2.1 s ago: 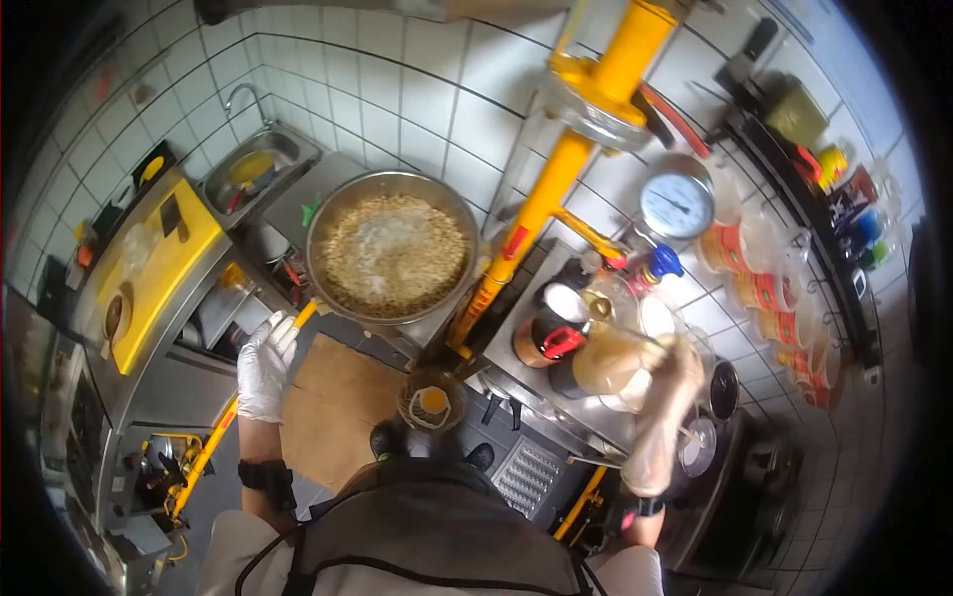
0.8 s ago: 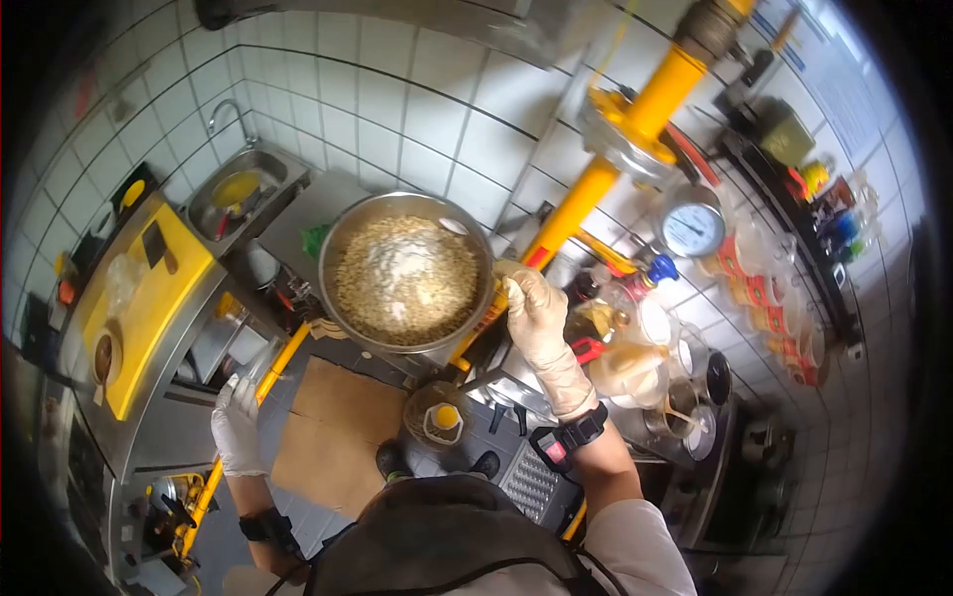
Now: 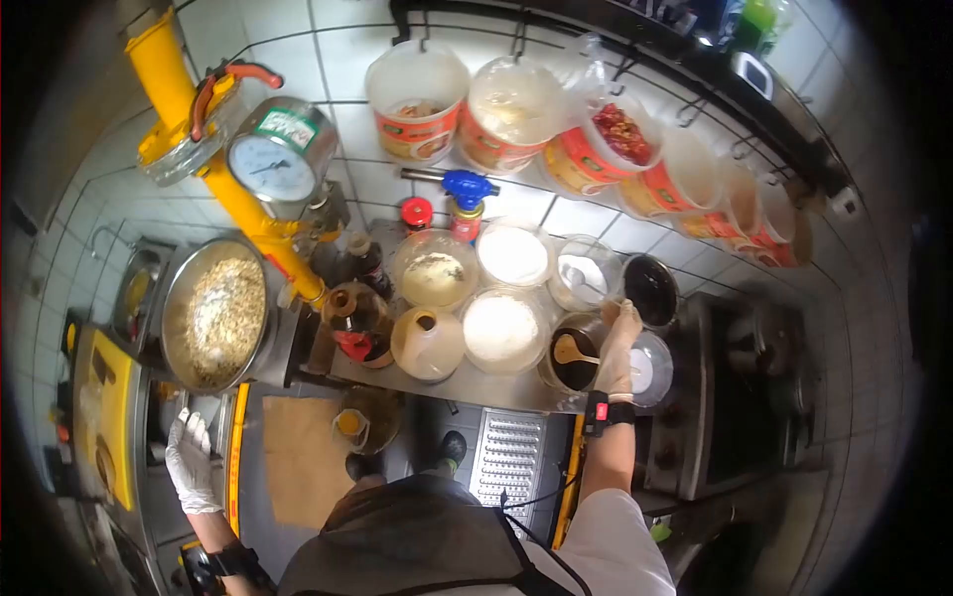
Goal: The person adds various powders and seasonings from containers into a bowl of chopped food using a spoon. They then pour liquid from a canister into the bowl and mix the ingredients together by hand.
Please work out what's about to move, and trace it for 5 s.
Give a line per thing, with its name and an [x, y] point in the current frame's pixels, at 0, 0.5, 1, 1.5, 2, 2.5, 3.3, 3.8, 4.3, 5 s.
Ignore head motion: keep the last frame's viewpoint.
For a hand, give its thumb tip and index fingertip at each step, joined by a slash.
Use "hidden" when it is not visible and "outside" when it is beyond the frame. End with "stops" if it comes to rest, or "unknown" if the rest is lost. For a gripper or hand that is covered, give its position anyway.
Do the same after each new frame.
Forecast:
large steel bowl of chopped food: [216, 314] [216, 314] [216, 314] [218, 317] [180, 348] [106, 543] hidden hidden hidden hidden
left hand: [173, 425]/[183, 410] [154, 464]/[162, 456] [135, 468]/[146, 464] [168, 368]/[181, 366] [141, 382]/[154, 384] unknown
right hand: [629, 302]/[620, 300] [506, 400]/[498, 396] [237, 382]/[240, 380] [256, 250]/[275, 247] [193, 281]/[210, 294] [70, 475]/[88, 484] unknown

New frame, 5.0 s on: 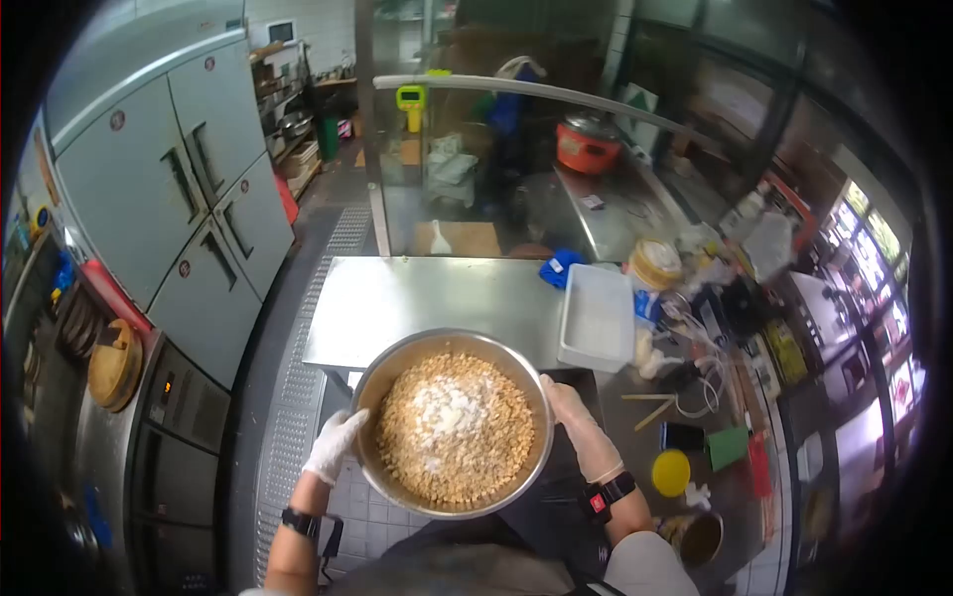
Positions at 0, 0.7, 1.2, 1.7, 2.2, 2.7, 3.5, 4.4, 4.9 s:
large steel bowl of chopped food: [453, 423] [476, 338] [484, 338] stops
white rectangular plastic tub: [599, 316] [599, 316] [599, 316] [599, 316] [599, 316] [599, 316] [619, 342] [611, 351] [611, 353]
left hand: [369, 419]/[367, 423] [405, 321]/[405, 334] [306, 296]/[311, 301] [287, 312]/[293, 318] [292, 290]/[298, 296] [342, 297]/[348, 307] [425, 304]/[423, 315] [435, 310]/[434, 317] [437, 290]/[431, 297]
right hand: [544, 378]/[538, 398] [538, 296]/[545, 307] [398, 283]/[403, 270] [406, 285]/[407, 283] [370, 209]/[370, 205] [497, 329]/[507, 314] [644, 352]/[643, 344] [651, 381]/[655, 378] [681, 446]/[685, 442]

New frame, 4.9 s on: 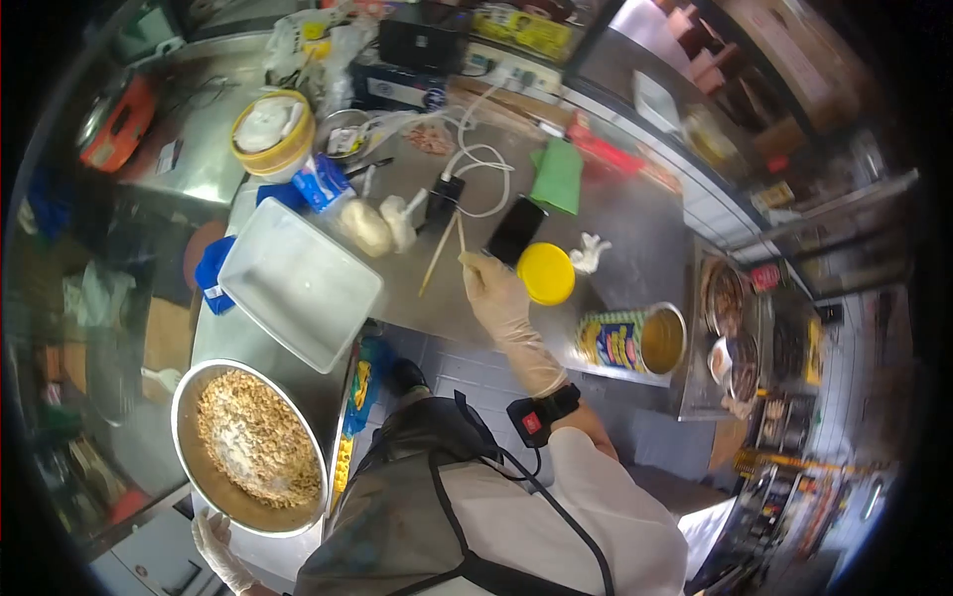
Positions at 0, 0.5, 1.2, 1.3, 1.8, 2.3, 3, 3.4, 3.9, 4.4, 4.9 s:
green checkered canister: [631, 338] [629, 346] [493, 520] [492, 520] [515, 475] [469, 474] [467, 517] [378, 562] [245, 587] [228, 564] [245, 553]
left hand: [198, 518]/[205, 511] [283, 523]/[289, 510] [385, 538]/[383, 493] [369, 537]/[378, 491] [435, 511]/[423, 471] [392, 531]/[381, 489] [408, 572]/[382, 535] outside/[312, 567] outside outside/[229, 587] outside/[230, 575]
right hand: [469, 272]/[468, 261] [626, 375]/[634, 373] [596, 533]/[599, 534] [592, 531]/[593, 533] [563, 490]/[510, 505] [512, 416]/[464, 463] [485, 495]/[463, 531] [358, 566]/[346, 590] [240, 546]/[236, 536] [207, 452]/[198, 447] [235, 562]/[233, 559]

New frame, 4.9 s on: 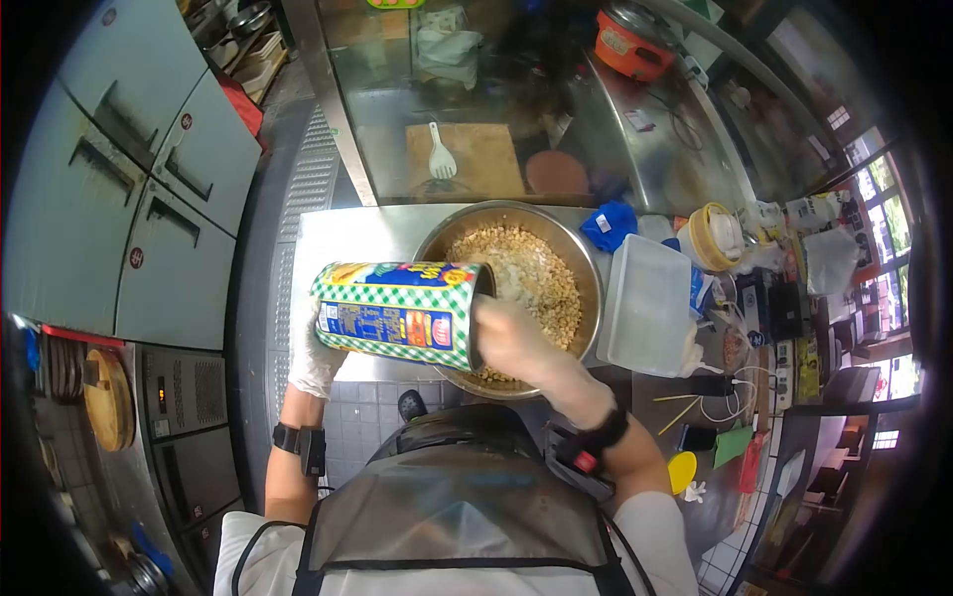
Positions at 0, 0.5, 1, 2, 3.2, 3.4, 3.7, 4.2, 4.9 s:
green checkered canister: [402, 313] [414, 345] [343, 303] [449, 411] [663, 514] [671, 530] [691, 545] [684, 544] [520, 501]
round yellow lid: [682, 472] [682, 472] [682, 472] [682, 472] [683, 533] [687, 533] [698, 541] [690, 542] [522, 494]
left hand: [309, 299]/[338, 284] [328, 316]/[345, 302] [251, 313]/[289, 294] [365, 384]/[398, 369] [650, 482]/[656, 486] [667, 510]/[669, 500] [711, 535]/[725, 520] [707, 543]/[724, 521] [512, 498]/[497, 464]
right hand: [468, 327]/[453, 318] [425, 311]/[388, 315] [550, 327]/[530, 318] [643, 456]/[650, 449] [702, 526]/[703, 518] [706, 529]/[709, 521] [707, 530]/[714, 522] [706, 525]/[706, 517] [533, 485]/[534, 462]

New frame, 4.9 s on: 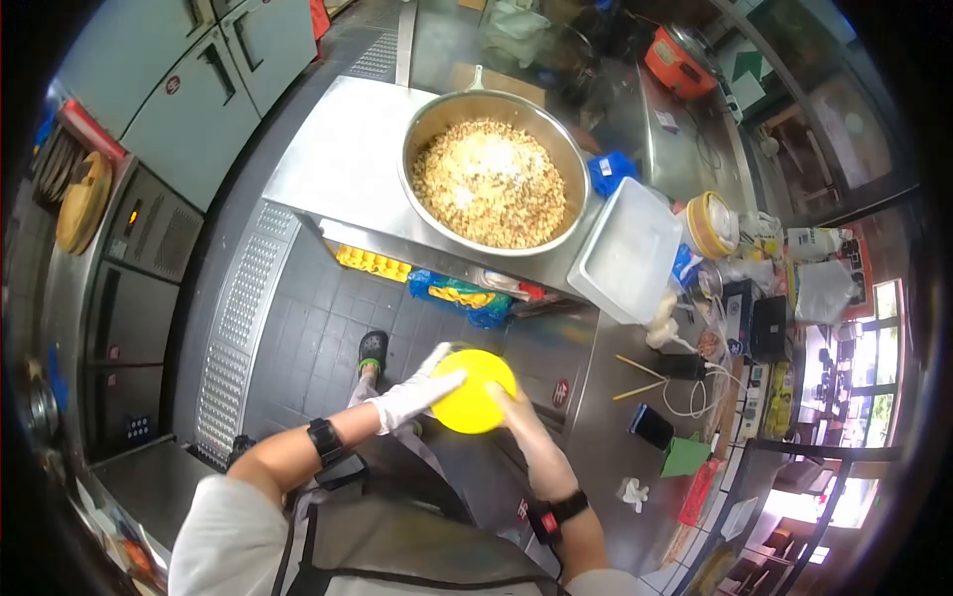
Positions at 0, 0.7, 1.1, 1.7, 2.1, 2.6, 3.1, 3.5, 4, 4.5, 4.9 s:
white rectangular plastic tub: [627, 250] [627, 250] [627, 250] [627, 250] [627, 250] [627, 250] [634, 253] [626, 223] stops
left hand: [465, 376]/[458, 344] [405, 260]/[402, 260] [410, 256]/[407, 254] [423, 257]/[422, 254] [438, 315]/[439, 320] [401, 108]/[420, 125] [392, 137]/[391, 147] [407, 148]/[400, 156] [412, 91]/[410, 94] [471, 119]/[468, 125] [477, 135]/[454, 136]
right hand: [489, 385]/[495, 366] [461, 308]/[465, 292] [476, 382]/[468, 379] [471, 393]/[466, 388] [514, 370]/[512, 361] [658, 206]/[631, 188] [585, 251]/[593, 251] [561, 253]/[566, 240] [607, 171]/[595, 173] [586, 124]/[565, 122] [528, 159]/[539, 166]

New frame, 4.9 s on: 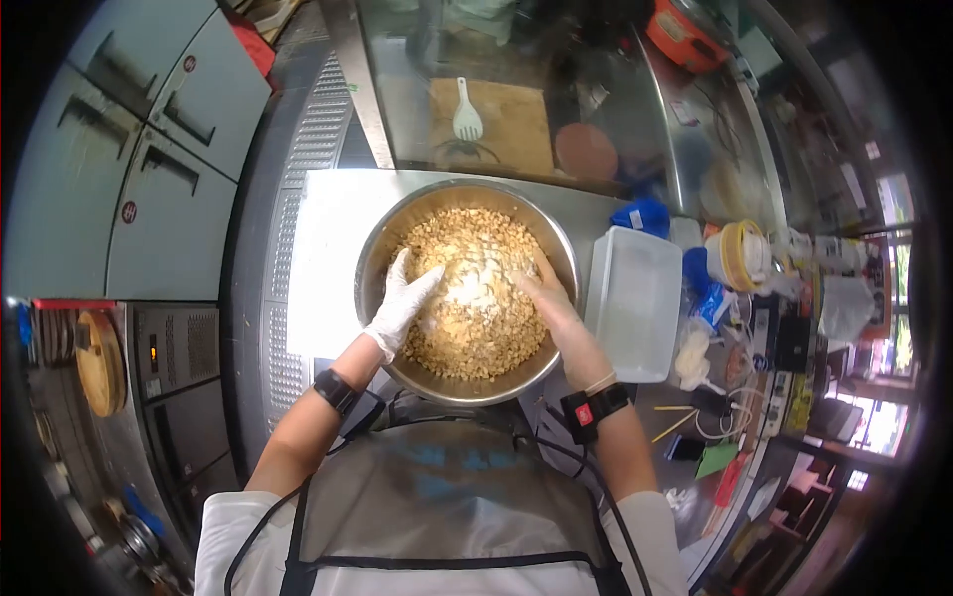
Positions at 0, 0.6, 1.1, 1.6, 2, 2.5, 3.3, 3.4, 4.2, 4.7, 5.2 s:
left hand: [441, 272]/[417, 254] [474, 264]/[464, 263] [479, 260]/[458, 236] [455, 254]/[433, 227] [473, 272]/[452, 252] [461, 267]/[451, 256] [448, 254]/[441, 245] [450, 242]/[450, 245] [466, 263]/[457, 256] [467, 267]/[469, 278] [456, 239]/[461, 243]
right hand: [512, 271]/[528, 253] [491, 264]/[498, 249] [470, 254]/[475, 239] [469, 248]/[475, 219] [461, 256]/[466, 239] [446, 261]/[455, 257] [472, 252]/[477, 240] [463, 242]/[474, 241] [456, 250]/[462, 249] [503, 296]/[489, 279] [484, 233]/[484, 225]

